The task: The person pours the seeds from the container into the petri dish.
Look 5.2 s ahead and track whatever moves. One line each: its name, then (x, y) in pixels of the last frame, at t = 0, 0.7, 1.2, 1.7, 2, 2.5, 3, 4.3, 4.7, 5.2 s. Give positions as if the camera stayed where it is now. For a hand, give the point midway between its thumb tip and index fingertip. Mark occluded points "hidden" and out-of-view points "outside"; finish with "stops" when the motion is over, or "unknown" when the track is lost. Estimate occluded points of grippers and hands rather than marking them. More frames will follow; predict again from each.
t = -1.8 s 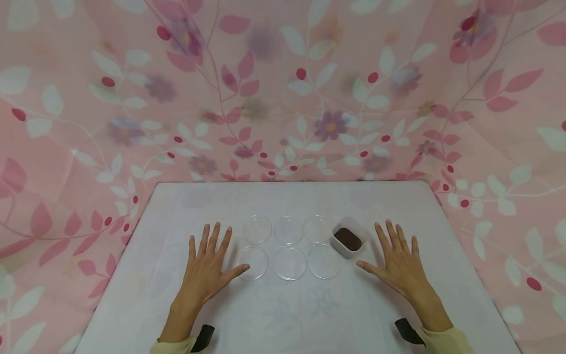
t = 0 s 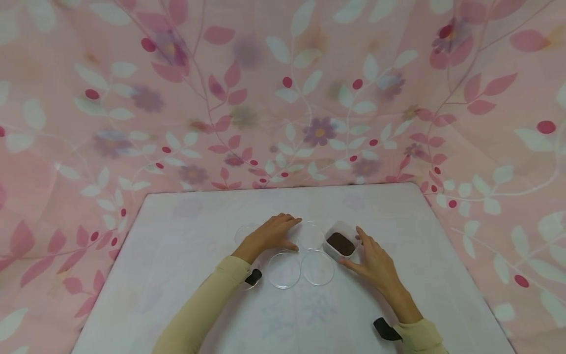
small translucent plastic container of brown seeds: (341, 241) (341, 241) (343, 241) (343, 240) (348, 238) (352, 231) (349, 225) (332, 220) (329, 221) (327, 221)
right hand: (348, 247) (347, 247) (347, 247) (348, 246) (353, 243) (358, 237) (353, 230) (336, 222) (333, 223) (331, 224)

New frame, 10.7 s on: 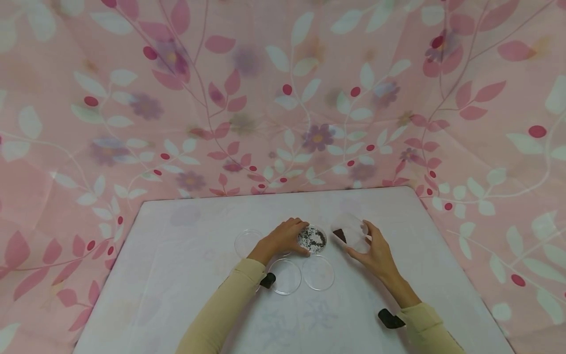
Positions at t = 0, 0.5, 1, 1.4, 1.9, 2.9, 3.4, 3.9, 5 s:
right hand: (354, 237) (356, 239) (357, 240) (360, 240) (363, 239) (360, 238) (339, 244) (318, 269) (321, 270)

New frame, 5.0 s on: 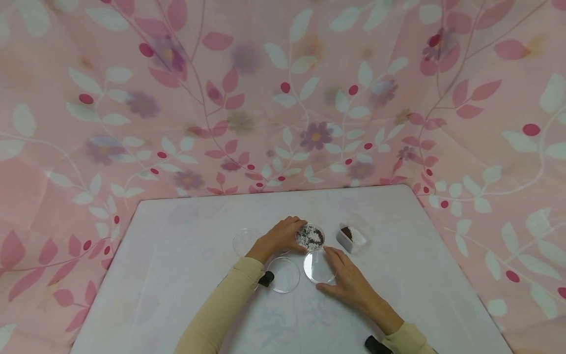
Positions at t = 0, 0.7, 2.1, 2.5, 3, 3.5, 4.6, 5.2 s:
clear round petri dish lid: (319, 266) (327, 241) (324, 230) (323, 230) (322, 232) (317, 232) (309, 235) (309, 237)
right hand: (319, 268) (328, 242) (328, 230) (328, 230) (325, 232) (320, 232) (303, 234) (300, 237)

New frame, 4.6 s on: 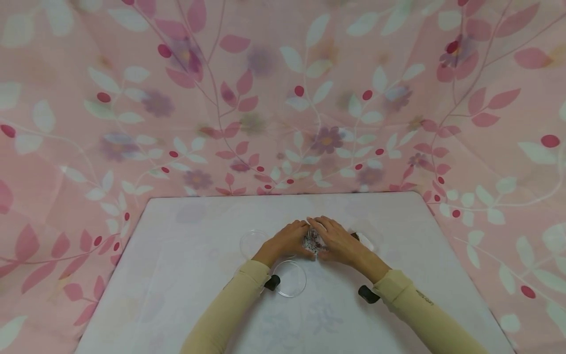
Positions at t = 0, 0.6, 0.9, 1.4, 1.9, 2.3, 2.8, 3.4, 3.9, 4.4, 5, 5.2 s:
left hand: (314, 242) (306, 241) (300, 243) (291, 245) (281, 245) (280, 246) unknown
right hand: (311, 238) (308, 240) (307, 243) (307, 244) (306, 245) (307, 246) (307, 248) (308, 244) (308, 243) (322, 231) (368, 237) (371, 243)

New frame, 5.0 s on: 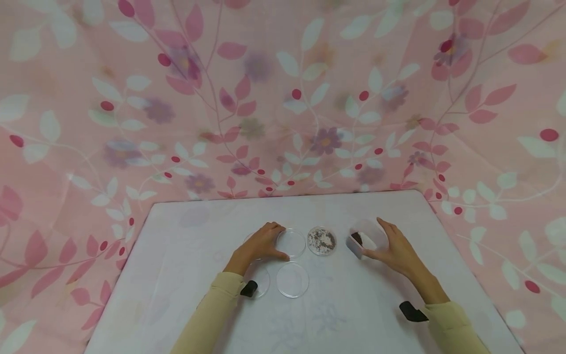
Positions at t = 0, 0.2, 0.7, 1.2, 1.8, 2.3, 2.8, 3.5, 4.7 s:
small translucent plastic container of brown seeds: (365, 239) (365, 239) (365, 239) (365, 238) (366, 237) (364, 233) (356, 227) (328, 223) (307, 229)
right hand: (369, 236) (372, 242) (370, 244) (370, 243) (371, 242) (370, 238) (361, 230) (333, 226) (312, 229)

